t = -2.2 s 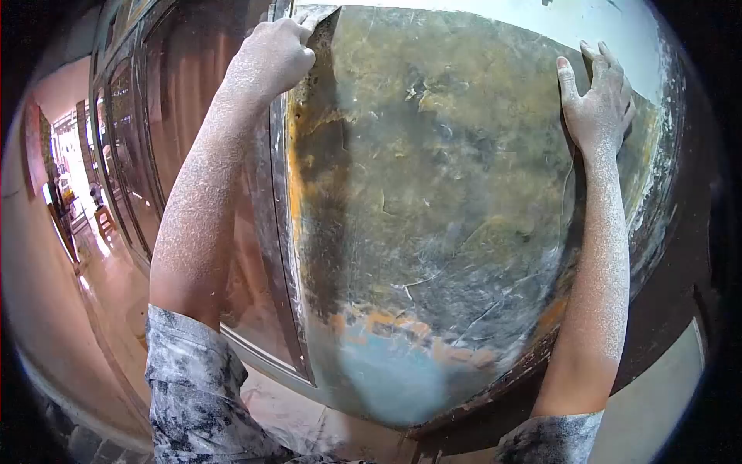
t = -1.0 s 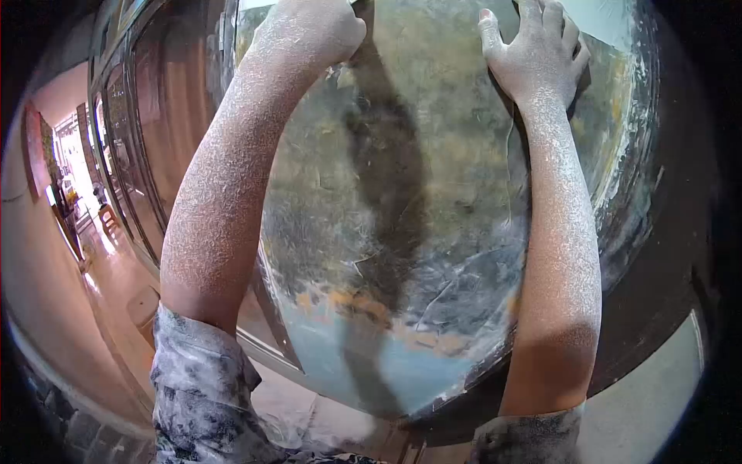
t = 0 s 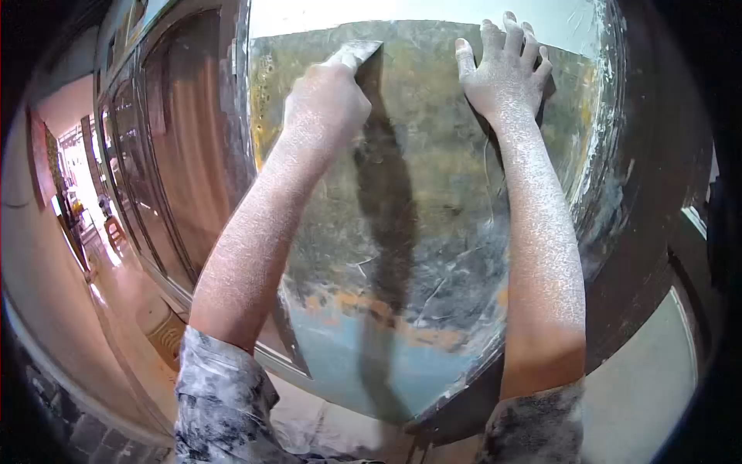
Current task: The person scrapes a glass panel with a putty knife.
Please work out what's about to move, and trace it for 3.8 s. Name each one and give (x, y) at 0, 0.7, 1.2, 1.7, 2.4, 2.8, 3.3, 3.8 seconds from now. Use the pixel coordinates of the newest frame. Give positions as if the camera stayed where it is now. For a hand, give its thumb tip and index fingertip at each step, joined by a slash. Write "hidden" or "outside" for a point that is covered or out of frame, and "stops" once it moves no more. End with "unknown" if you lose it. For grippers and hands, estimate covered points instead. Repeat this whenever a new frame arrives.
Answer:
putty knife with yellow handle: (350, 57) (439, 51) (563, 85) (569, 72) (586, 78) (590, 78) (598, 78) (595, 79)
left hand: (349, 74)/(343, 71) (429, 63)/(443, 56) (328, 92)/(309, 58) (325, 93)/(308, 62) (359, 56)/(340, 20) (359, 57)/(338, 21) (358, 57)/(337, 22) (356, 57)/(332, 23)
right hand: (466, 45)/(491, 18) (439, 83)/(454, 46) (567, 104)/(570, 83) (568, 91)/(563, 66) (590, 104)/(589, 90) (599, 99)/(592, 81) (607, 99)/(602, 84) (605, 101)/(602, 87)

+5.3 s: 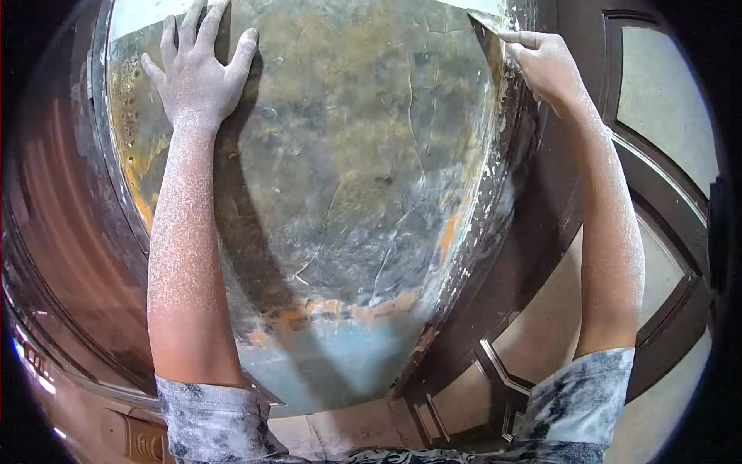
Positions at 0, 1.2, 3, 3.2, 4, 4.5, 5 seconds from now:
putty knife with yellow handle: (496, 28) (461, 14) outside outside (221, 17) (199, 20) (178, 25)
right hand: (513, 47)/(502, 36) (486, 32)/(466, 21) (412, 28)/(407, 25) (335, 26)/(326, 26) (209, 49)/(226, 22) (185, 57)/(203, 38) (150, 67)/(165, 60)

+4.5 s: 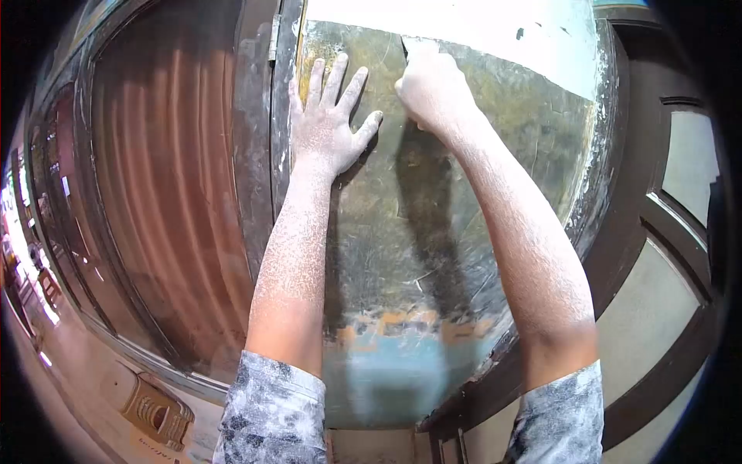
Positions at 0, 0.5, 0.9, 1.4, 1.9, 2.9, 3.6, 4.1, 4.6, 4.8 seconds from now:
putty knife with yellow handle: (420, 49) (397, 42) (368, 39) (408, 66) (366, 188) (435, 61) (439, 21) (449, 32) (437, 23) (431, 18)
left hand: (376, 112)/(363, 67) (367, 145)/(347, 105) (390, 249)/(379, 216) (390, 248)/(380, 214) (373, 192)/(381, 172) (426, 102)/(431, 51) (434, 48)/(434, 22) (441, 54)/(447, 28) (424, 51)/(432, 21) (432, 28)/(433, 3)
right hand: (407, 73)/(413, 63) (366, 64)/(372, 64) (337, 66)/(344, 66) (420, 103)/(403, 49) (399, 210)/(369, 183) (517, 89)/(524, 60) (519, 91)/(527, 63) stops

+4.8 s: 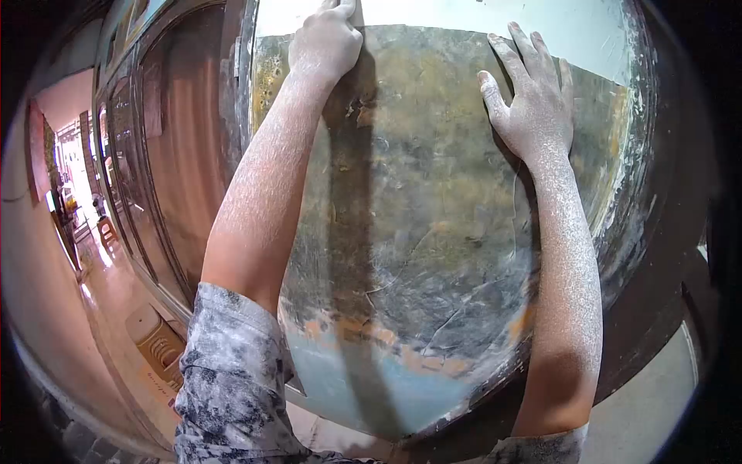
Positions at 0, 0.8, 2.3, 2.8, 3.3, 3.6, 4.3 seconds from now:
putty knife with yellow handle: (348, 6) (304, 27) (263, 53) (238, 60) (244, 55) (240, 61) (256, 62)
left hand: (346, 16)/outside (298, 58)/(310, 22) (256, 87)/(266, 51) (231, 89)/(253, 43) (228, 84)/(249, 46) (226, 88)/(250, 47) (248, 89)/(262, 52)
right hand: (488, 73)/(494, 34) (490, 72)/(496, 34) (494, 71)/(500, 37) (487, 83)/(497, 45) (457, 82)/(481, 48) (453, 83)/(481, 51) (456, 86)/(482, 55)

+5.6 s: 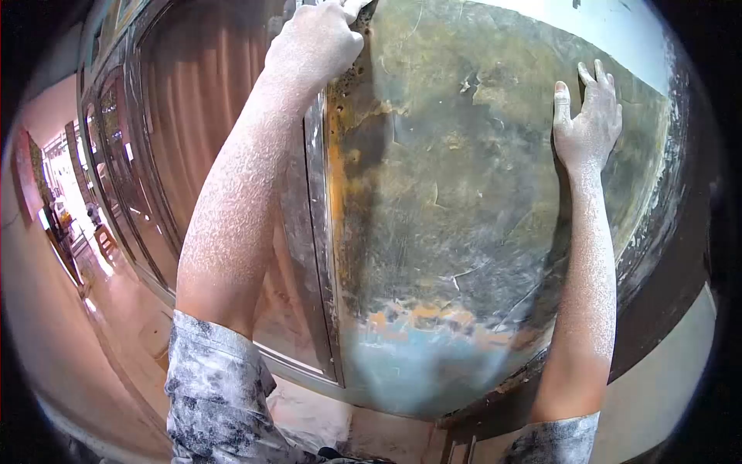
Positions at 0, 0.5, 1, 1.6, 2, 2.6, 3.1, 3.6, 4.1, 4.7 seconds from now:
putty knife with yellow handle: (352, 7) (344, 2) (338, 4) (350, 7) (364, 7) (374, 2) (383, 2) (396, 0) (411, 2) (426, 5)
left hand: (343, 36)/(341, 29) (318, 28)/(329, 18) (312, 32)/(315, 31) (338, 32)/(336, 27) (342, 37)/(348, 16) (363, 27)/(367, 2) (373, 24)/(370, 21) (390, 17)/(389, 15) (408, 31)/(399, 28) (422, 31)/(417, 26)

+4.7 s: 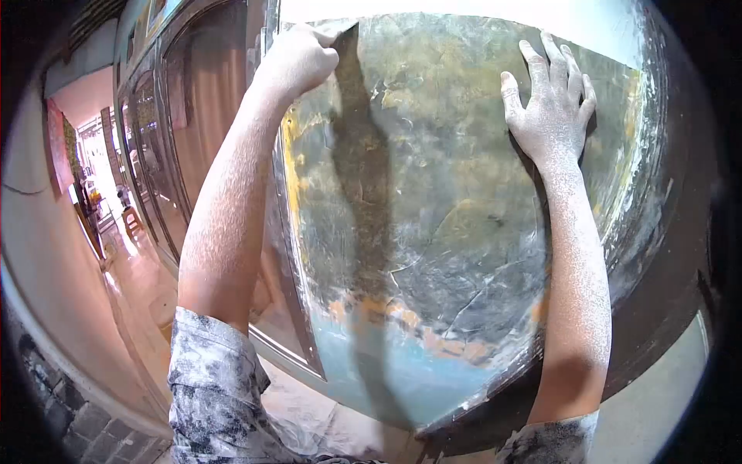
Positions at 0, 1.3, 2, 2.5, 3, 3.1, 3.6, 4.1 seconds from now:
putty knife with yellow handle: (330, 31) (368, 24) (399, 20) (417, 18) (437, 18) (434, 21) (533, 33) (564, 94)
left hand: (322, 55)/(332, 49) (357, 47)/(363, 37) (387, 39)/(387, 35) (398, 35)/(403, 18) (416, 40)/(408, 42) (420, 38)/(415, 34) (524, 45)/(543, 62) (362, 36)/(345, 19)

